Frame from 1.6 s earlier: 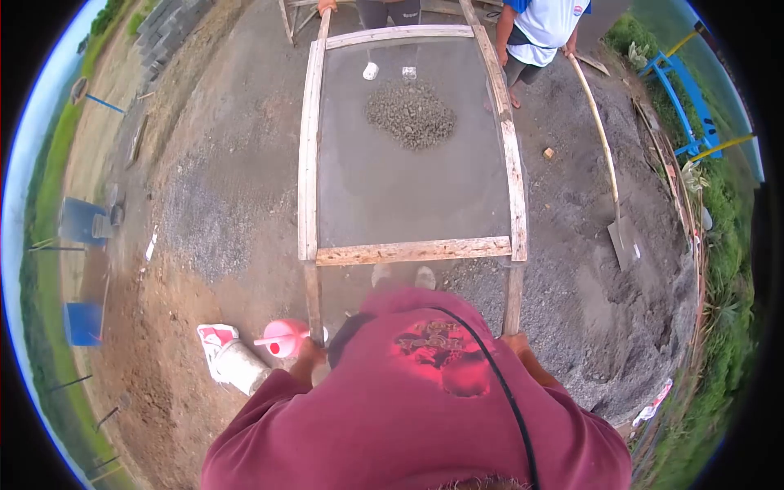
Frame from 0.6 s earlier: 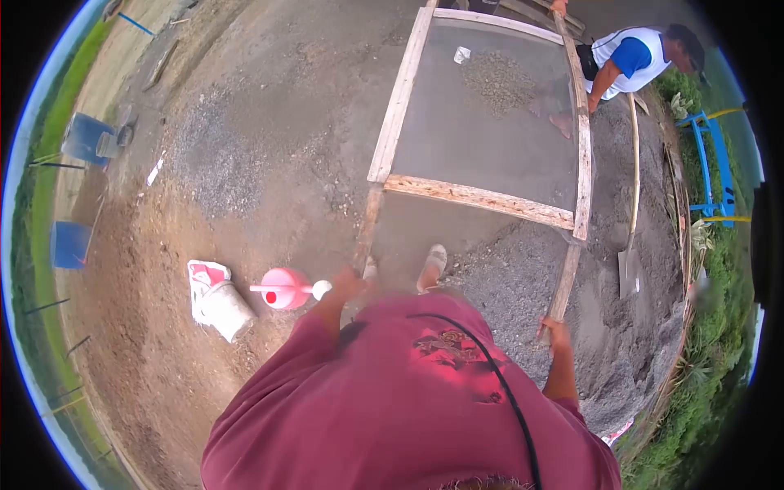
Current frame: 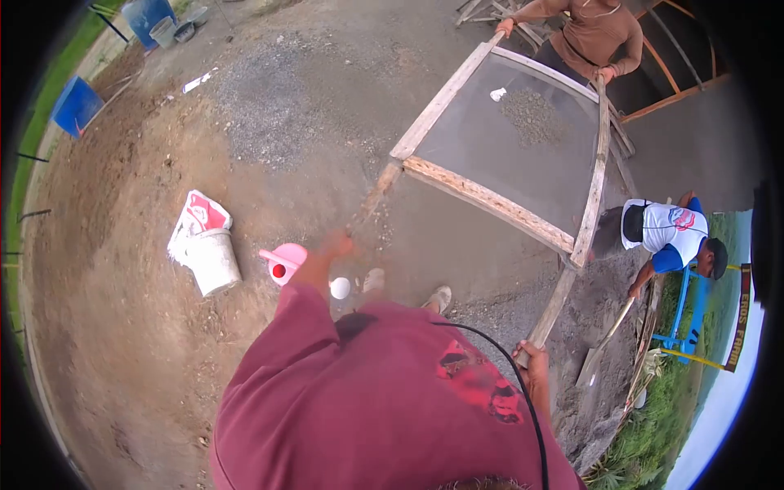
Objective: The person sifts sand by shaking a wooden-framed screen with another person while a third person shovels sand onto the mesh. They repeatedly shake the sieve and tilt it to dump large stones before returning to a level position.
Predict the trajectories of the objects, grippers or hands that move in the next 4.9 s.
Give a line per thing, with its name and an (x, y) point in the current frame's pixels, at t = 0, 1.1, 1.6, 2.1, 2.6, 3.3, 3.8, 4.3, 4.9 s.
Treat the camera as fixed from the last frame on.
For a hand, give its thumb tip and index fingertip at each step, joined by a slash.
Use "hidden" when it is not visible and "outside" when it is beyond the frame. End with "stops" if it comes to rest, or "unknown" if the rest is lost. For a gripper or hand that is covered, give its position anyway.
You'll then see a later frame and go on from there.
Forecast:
wooden-framed mesh sieve: (514, 141) (550, 151) (578, 184) (579, 197) (580, 196) (583, 192) (583, 197) (583, 209) (589, 210)
left hand: (354, 242)/(346, 234) (382, 237)/(370, 226) (413, 255)/(403, 238) (413, 267)/(403, 252) (415, 263)/(404, 249) (415, 252)/(402, 235) (413, 266)/(401, 256) (414, 261)/(404, 252) (407, 266)/(396, 259)
right hand: (526, 344)/(528, 344) (534, 328)/(531, 332) (548, 341)/(545, 344) (540, 351)/(537, 354) (540, 349)/(537, 351) (544, 344)/(541, 346) (547, 349)/(544, 351) stops

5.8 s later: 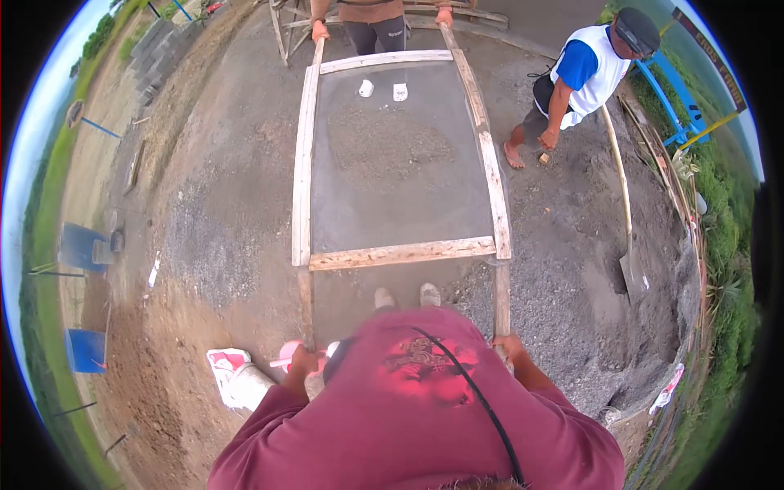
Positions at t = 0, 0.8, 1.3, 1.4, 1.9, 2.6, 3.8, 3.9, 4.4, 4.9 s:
wooden-framed mesh sieve: (399, 156) (357, 130) (379, 101) (386, 77) (400, 149) (359, 110) (396, 152) (393, 138) (387, 117) (375, 125)
left hand: (323, 351)/(308, 344) (289, 310)/(288, 310) (302, 273)/(297, 280) (300, 239)/(296, 246) (332, 357)/(322, 357) (291, 279)/(288, 283) (329, 359)/(321, 356) (327, 335)/(320, 337) (315, 299)/(312, 303) (310, 305)/(306, 307)
right hand: (494, 338)/(493, 338) (467, 302)/(468, 303) (496, 250)/(497, 251) (510, 209)/(511, 210) (507, 338)/(509, 338) (476, 264)/(477, 265) (501, 336)/(503, 337) (502, 311)/(502, 313) (505, 275)/(504, 277) (490, 287)/(490, 289)

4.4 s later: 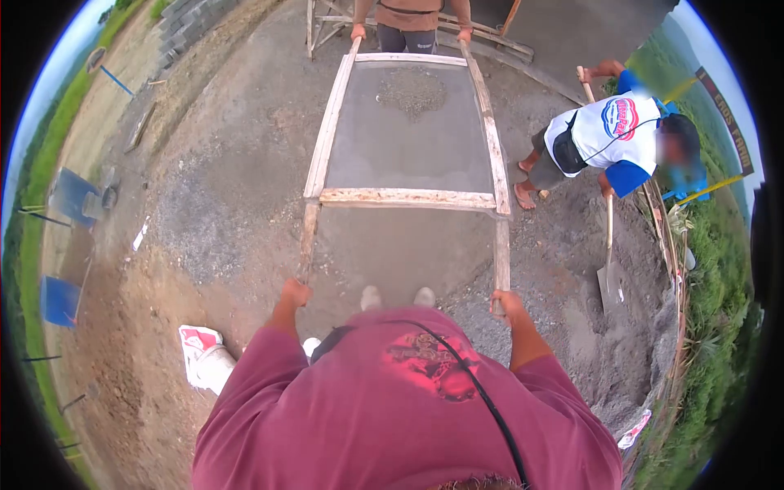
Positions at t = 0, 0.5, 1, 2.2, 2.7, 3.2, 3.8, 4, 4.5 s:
wooden-framed mesh sieve: (409, 126) (396, 131) (390, 147) (408, 161) (417, 110) (419, 160) (408, 149) (422, 158) (330, 145)
left hand: (305, 289)/(301, 294) (298, 295)/(293, 297) (290, 317)/(285, 317) (309, 349)/(303, 346) (307, 261)/(300, 266) (324, 345)/(314, 343) (308, 322)/(300, 320) (333, 338)/(325, 333) (296, 304)/(294, 302)
right hand: (494, 295)/(493, 297) (478, 305)/(477, 307) (468, 336)/(468, 338) (484, 356)/(485, 357) (509, 263)/(509, 264) (496, 342)/(497, 343) (489, 332)/(489, 332) (510, 359)/(512, 359) (468, 322)/(473, 323)

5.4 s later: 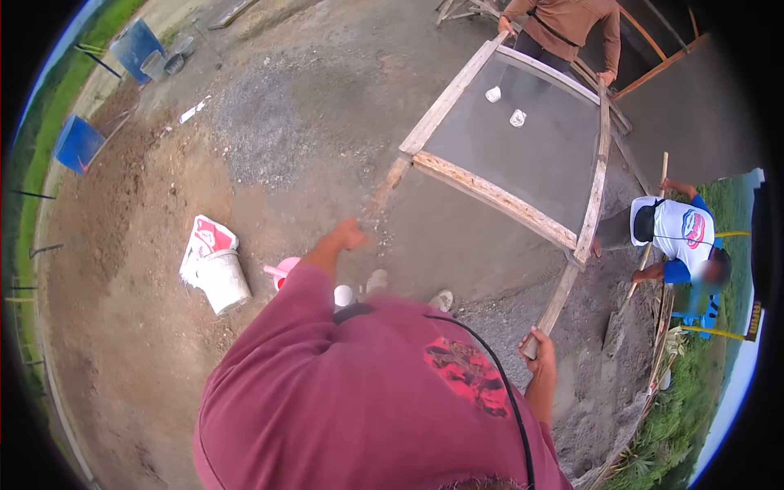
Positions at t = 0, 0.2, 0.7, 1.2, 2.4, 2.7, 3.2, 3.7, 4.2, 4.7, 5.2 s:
wooden-framed mesh sieve: (521, 135) (529, 142) (552, 161) (553, 164) (531, 181) (555, 158) (542, 166) (570, 138) (532, 178) (583, 144) (534, 183)
left hand: (360, 239)/(353, 238) (367, 238)/(357, 235) (384, 257)/(376, 246) (397, 262)/(384, 252) (363, 312)/(354, 297) (396, 255)/(384, 250) (375, 274)/(363, 263) (409, 204)/(397, 199) (358, 303)/(344, 286) (422, 194)/(408, 192) (361, 309)/(350, 293)
right hand: (534, 328)/(532, 333) (533, 320)/(532, 324) (544, 329)/(542, 330) (541, 332)/(539, 334) (513, 374)/(511, 375) (539, 330)/(537, 330) (524, 349)/(521, 349) (564, 295)/(562, 297) (509, 374)/(509, 374) (584, 291)/(582, 292) (509, 377)/(508, 377)

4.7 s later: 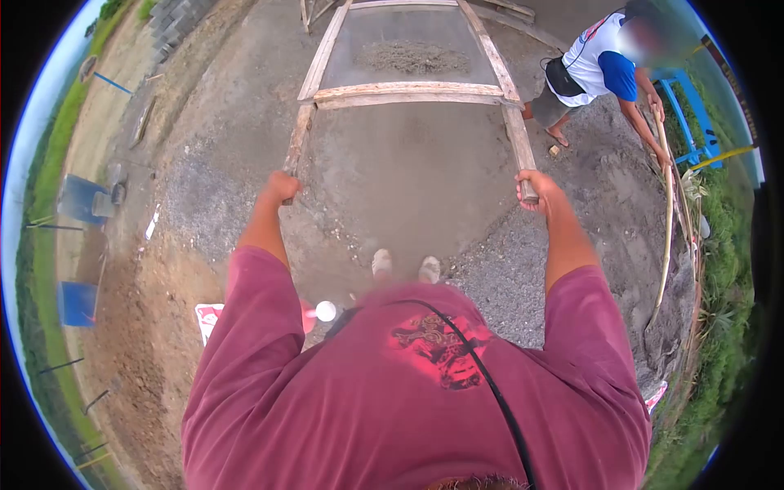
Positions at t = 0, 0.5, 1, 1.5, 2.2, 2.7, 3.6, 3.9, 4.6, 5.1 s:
wooden-framed mesh sieve: (407, 49) (412, 115) (409, 63) (401, 98) (396, 112) (356, 34) (388, 26) (410, 82) (417, 55) (409, 77)
left hand: (301, 192)/(292, 197) (322, 315)/(309, 305) (309, 219)/(299, 223) (310, 283)/(302, 283) (306, 313)/(293, 302) (265, 177)/(261, 179) (288, 169)/(282, 173) (319, 278)/(304, 274) (324, 231)/(313, 230) (316, 249)/(307, 249)
right hand: (518, 183)/(518, 186) (499, 313)/(500, 314) (515, 210)/(516, 212) (492, 282)/(491, 284) (482, 322)/(485, 322) (475, 167)/(477, 170) (504, 167)/(505, 170) (503, 278)/(501, 278) (522, 221)/(521, 223) (506, 247)/(505, 249)

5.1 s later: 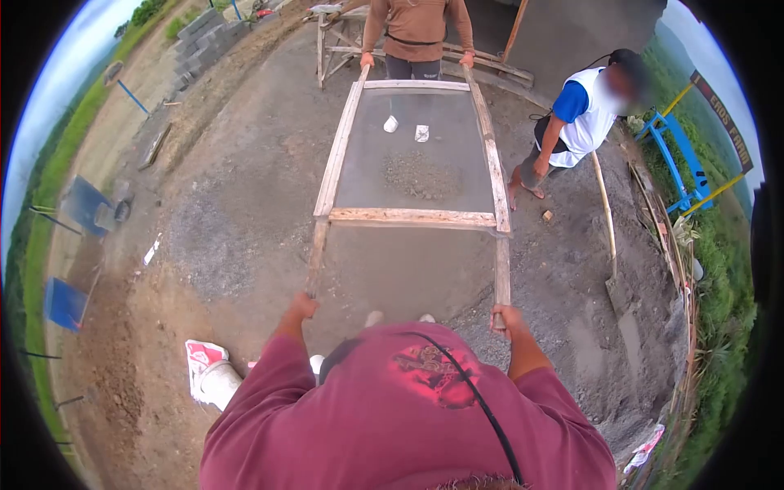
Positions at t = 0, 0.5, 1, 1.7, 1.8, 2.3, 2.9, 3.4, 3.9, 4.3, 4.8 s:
wooden-framed mesh sieve: (414, 149) (409, 165) (387, 118) (393, 162) (392, 139) (418, 176) (436, 141) (435, 175) (338, 167) (283, 149) (361, 152)
left hand: (316, 305)/(307, 304) (312, 343)/(301, 338) (289, 255)/(283, 255) (295, 324)/(288, 322) (296, 286)/(290, 287) (318, 355)/(304, 346) (324, 286)/(314, 286) (357, 344)/(345, 338) (292, 326)/(287, 327) (231, 298)/(229, 300) (292, 311)/(286, 309)
right hand: (495, 311)/(495, 313) (487, 354)/(487, 356) (479, 267)/(480, 269) (463, 341)/(464, 344) (475, 299)/(476, 301) (490, 359)/(489, 361) (513, 292)/(512, 294) (532, 351)/(533, 352) (458, 332)/(463, 333) (373, 312)/(378, 314) (469, 321)/(471, 324)

